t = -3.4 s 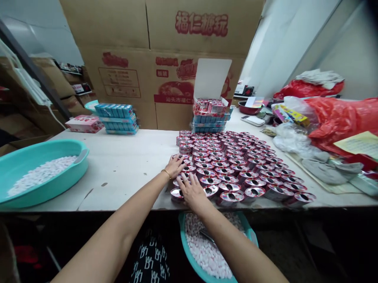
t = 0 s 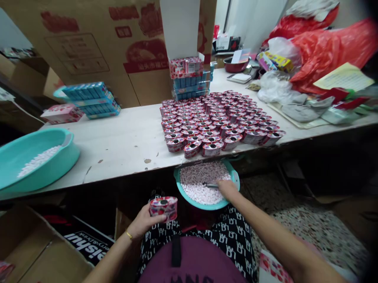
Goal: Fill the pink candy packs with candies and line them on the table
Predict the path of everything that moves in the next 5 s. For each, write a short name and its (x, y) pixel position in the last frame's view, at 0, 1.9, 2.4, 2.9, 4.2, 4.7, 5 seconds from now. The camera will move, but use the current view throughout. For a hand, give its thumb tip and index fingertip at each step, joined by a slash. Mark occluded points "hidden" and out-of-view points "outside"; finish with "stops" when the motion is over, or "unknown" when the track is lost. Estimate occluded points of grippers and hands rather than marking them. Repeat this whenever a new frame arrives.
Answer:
metal scoop: (211, 186) (205, 185) (204, 176) hidden hidden (204, 185) (205, 182)
pink candy pack: (164, 208) (176, 179) (186, 179) (186, 179) hidden hidden hidden
pink candy pack: hidden hidden hidden hidden outside (133, 208) (170, 183)
left hand: (167, 217)/(169, 204) (181, 183)/(176, 176) (189, 183)/(188, 175) (189, 184)/(187, 176) outside (130, 212)/(131, 201) (175, 189)/(171, 181)
right hand: (220, 185)/(218, 186) (208, 186)/(205, 185) (217, 177)/(213, 179) unknown

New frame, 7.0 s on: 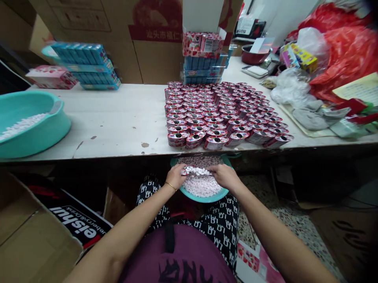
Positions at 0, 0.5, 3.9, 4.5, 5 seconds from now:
metal scoop: (200, 171) (205, 172) (198, 177) (207, 171) (214, 171)
pink candy pack: (185, 171) (190, 171) (156, 118) stops
pink candy pack: hidden hidden (161, 197) (188, 171) (186, 170)
left hand: (185, 175)/(187, 166) (187, 176)/(189, 166) (158, 208)/(161, 186) (189, 177)/(192, 166) (185, 174)/(186, 166)
right hand: (214, 173)/(207, 172) (218, 174)/(212, 173) (206, 182)/(202, 181) (223, 174)/(215, 175) (229, 173)/(224, 173)

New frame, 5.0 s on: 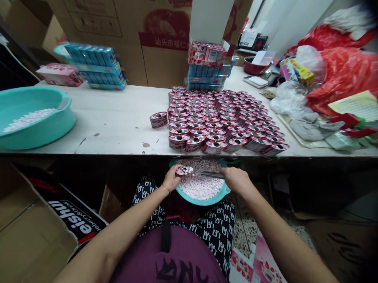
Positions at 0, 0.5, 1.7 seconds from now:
metal scoop: (211, 175) (198, 182) (205, 170)
pink candy pack: (184, 171) (173, 168) (183, 172)
left hand: (183, 176)/(184, 168) (176, 173)/(173, 165) (185, 178)/(182, 168)
right hand: (226, 177)/(221, 177) (204, 181)/(200, 180) (221, 175)/(216, 173)

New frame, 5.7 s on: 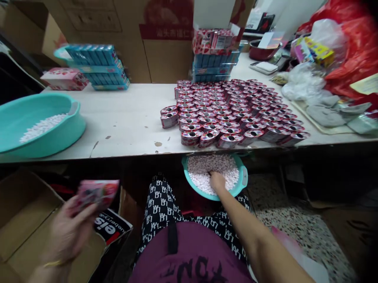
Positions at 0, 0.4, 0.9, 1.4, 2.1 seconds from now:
metal scoop: (210, 174) (212, 169) (218, 168) (229, 173) (215, 166)
pink candy pack: (96, 197) (187, 171) (201, 169) (196, 165) (197, 167)
left hand: (114, 197)/(113, 182) (190, 176)/(187, 168) (201, 174)/(204, 165) (197, 170)/(195, 163) (196, 171)/(197, 163)
right hand: (216, 176)/(213, 175) (224, 173)/(218, 173) (234, 170)/(227, 171) (237, 173)/(233, 174) (228, 170)/(221, 169)

